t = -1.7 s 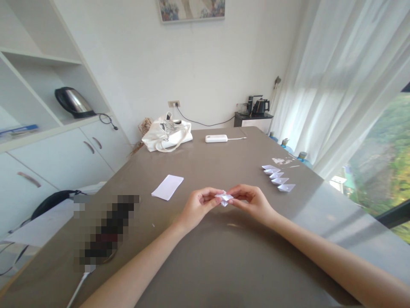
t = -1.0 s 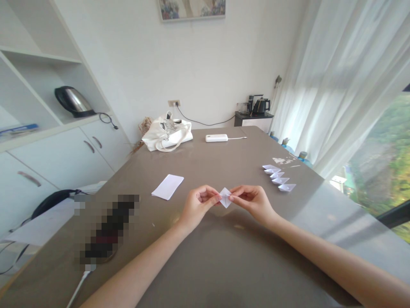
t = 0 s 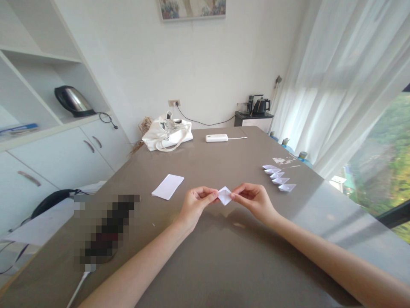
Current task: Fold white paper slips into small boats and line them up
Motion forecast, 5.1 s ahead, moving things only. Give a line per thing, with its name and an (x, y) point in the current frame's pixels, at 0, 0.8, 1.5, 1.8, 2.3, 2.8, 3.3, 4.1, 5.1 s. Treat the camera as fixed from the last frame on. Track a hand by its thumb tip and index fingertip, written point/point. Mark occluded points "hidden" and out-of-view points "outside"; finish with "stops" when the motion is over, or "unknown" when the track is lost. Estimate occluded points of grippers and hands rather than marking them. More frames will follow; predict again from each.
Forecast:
left hand: (219, 194)/(217, 193) (222, 195)/(218, 196) (225, 197)/(228, 196) (225, 198)/(227, 195) (227, 200)/(229, 199) (223, 197)/(224, 201) (228, 200)/(228, 205) (229, 201)/(225, 209) (226, 200)/(223, 193)
right hand: (231, 197)/(232, 198) (231, 195)/(231, 195) (228, 198)/(224, 195) (228, 198)/(228, 206) (227, 198)/(231, 208) (230, 193)/(233, 201) (227, 197)/(230, 203) (231, 199)/(233, 206) (228, 201)/(224, 195)

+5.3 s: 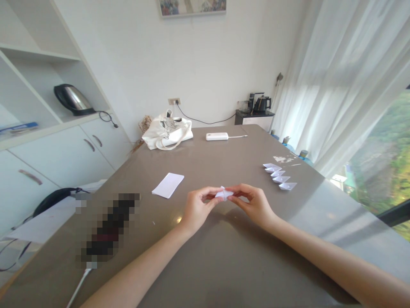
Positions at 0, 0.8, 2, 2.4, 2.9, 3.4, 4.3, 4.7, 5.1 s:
left hand: (224, 198)/(224, 192) (222, 194)/(224, 195) (224, 197)/(225, 193) (224, 195)/(226, 195) (226, 197)/(227, 196) (225, 196)/(226, 200) (226, 195)/(227, 202) (225, 198)/(225, 203) (215, 198)/(219, 207)
right hand: (228, 197)/(225, 191) (228, 195)/(227, 195) (230, 194)/(228, 195) (230, 193)/(228, 194) (229, 195)/(227, 197) (228, 196)/(225, 197) (225, 204)/(227, 212) (227, 203)/(227, 210) (226, 201)/(232, 208)

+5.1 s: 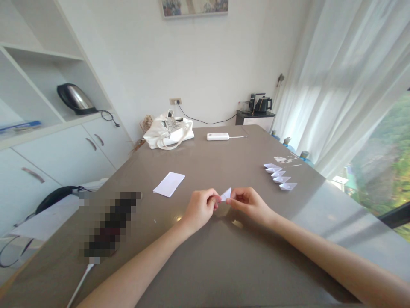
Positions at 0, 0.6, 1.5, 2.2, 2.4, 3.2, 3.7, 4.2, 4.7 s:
folded white paper boat: (226, 196) (227, 198) (230, 199) (227, 199) (224, 199) (228, 205) (227, 203) (226, 201) (226, 194)
left hand: (216, 197)/(220, 206) (229, 203)/(227, 198) (231, 205)/(229, 197) (226, 200)/(228, 200) (226, 200)/(226, 200) (231, 203)/(227, 209) (228, 199)/(227, 199) (224, 195)/(222, 197) (226, 199)/(224, 188)
right hand: (227, 200)/(232, 207) (228, 200)/(229, 198) (228, 202)/(230, 197) (228, 202)/(234, 200) (228, 200)/(226, 198) (225, 200)/(226, 204) (228, 199)/(226, 203) (230, 196)/(231, 199) (232, 194)/(233, 196)

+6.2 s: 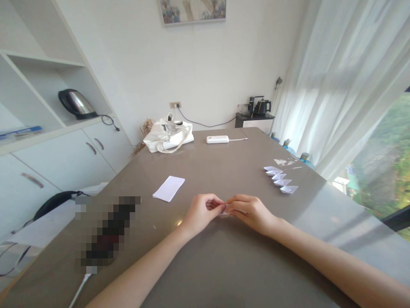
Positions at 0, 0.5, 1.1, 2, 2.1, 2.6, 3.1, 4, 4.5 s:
left hand: (228, 207)/(227, 207) (232, 209)/(230, 206) (230, 207)/(225, 200) (223, 196)/(223, 209) (226, 199)/(227, 209) (227, 204)/(229, 206) (230, 204)/(227, 203) (228, 202)/(226, 201) (227, 208)/(230, 202)
right hand: (230, 211)/(225, 217) (229, 206)/(230, 205) (226, 207)/(228, 209) (230, 199)/(231, 210) (231, 199)/(232, 209) (232, 197)/(229, 199) (230, 204)/(235, 195) (230, 203)/(228, 208) (228, 209)/(227, 212)

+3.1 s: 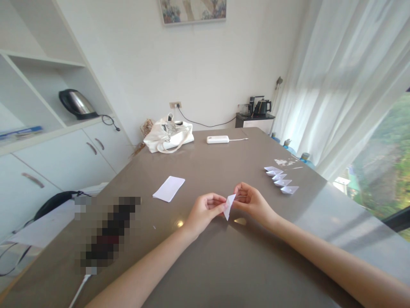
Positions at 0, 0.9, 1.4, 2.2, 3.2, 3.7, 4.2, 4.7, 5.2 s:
left hand: (230, 205)/(227, 203) (228, 202)/(226, 202) (226, 208)/(230, 202) (223, 211)/(228, 210) (230, 209)/(228, 202) (229, 210)/(228, 207) (231, 212)/(227, 214) stops
right hand: (230, 204)/(234, 196) (230, 203)/(228, 208) (228, 209)/(227, 212) (228, 209)/(233, 204) (231, 209)/(224, 206) (230, 210)/(226, 207) (230, 213)/(228, 214) stops

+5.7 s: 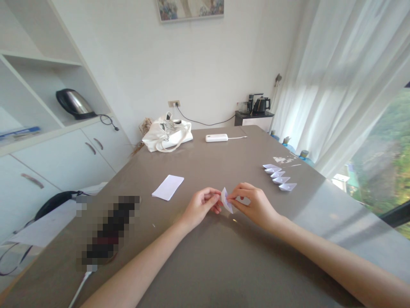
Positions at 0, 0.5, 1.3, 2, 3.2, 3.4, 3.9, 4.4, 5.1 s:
folded white paper boat: (226, 201) (225, 202) (223, 202) (223, 203) (227, 208) (227, 208) (226, 206) (230, 203) (301, 190)
left hand: (222, 195)/(222, 197) (227, 201)/(226, 199) (227, 203)/(228, 202) (221, 197)/(227, 194) (226, 201)/(227, 198) (228, 204)/(227, 198) (227, 204)/(227, 199) (227, 199)/(228, 198) (227, 205)/(227, 205)
right hand: (231, 199)/(229, 202) (232, 193)/(228, 188) (227, 202)/(226, 200) (223, 207)/(228, 205) (228, 206)/(227, 208) (228, 206)/(227, 209) (228, 205)/(227, 206) (234, 200)/(233, 202) (303, 189)/(301, 190)

